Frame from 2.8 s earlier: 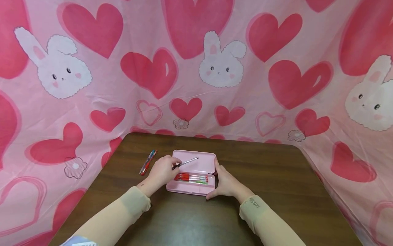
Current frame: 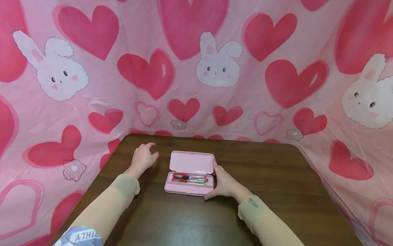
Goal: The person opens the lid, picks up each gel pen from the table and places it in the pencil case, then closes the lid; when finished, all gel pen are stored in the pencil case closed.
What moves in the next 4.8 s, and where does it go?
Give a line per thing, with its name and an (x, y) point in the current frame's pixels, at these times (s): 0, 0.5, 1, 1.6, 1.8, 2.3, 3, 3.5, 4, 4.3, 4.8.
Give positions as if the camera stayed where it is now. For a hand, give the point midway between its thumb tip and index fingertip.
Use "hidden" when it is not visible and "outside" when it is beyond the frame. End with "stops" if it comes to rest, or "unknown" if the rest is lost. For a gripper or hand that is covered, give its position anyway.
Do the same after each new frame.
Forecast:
blue gel pen: (145, 162) (145, 162) (146, 161) (145, 159) (148, 156) (159, 154) (176, 161) (190, 169) (193, 175) (193, 177) (193, 179)
left hand: (155, 150) (149, 155) (149, 158) (149, 155) (152, 152) (165, 151) (184, 160) (197, 169) (202, 177) (202, 180) (202, 182)

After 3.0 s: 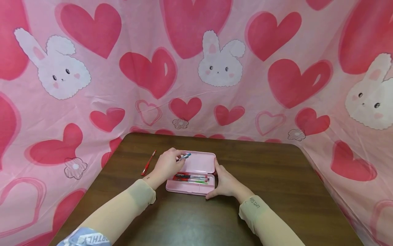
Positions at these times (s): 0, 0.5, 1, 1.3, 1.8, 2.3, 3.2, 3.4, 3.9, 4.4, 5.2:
blue gel pen: (178, 160) (191, 169) (194, 174) (194, 176) (194, 178) stops
left hand: (185, 159) (199, 169) (203, 177) (204, 180) (203, 181) (202, 181) (185, 165) (174, 158) (151, 155) (147, 161) (146, 165)

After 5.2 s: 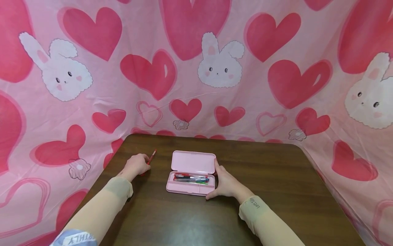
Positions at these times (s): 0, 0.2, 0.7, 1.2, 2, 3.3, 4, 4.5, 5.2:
red gel pen: (149, 162) (151, 157) (166, 155) (180, 160) (192, 173) (191, 175) (191, 175) (191, 175) hidden
left hand: (147, 166) (148, 161) (163, 160) (177, 165) (189, 176) (179, 151) (180, 153) (181, 162) (182, 183)

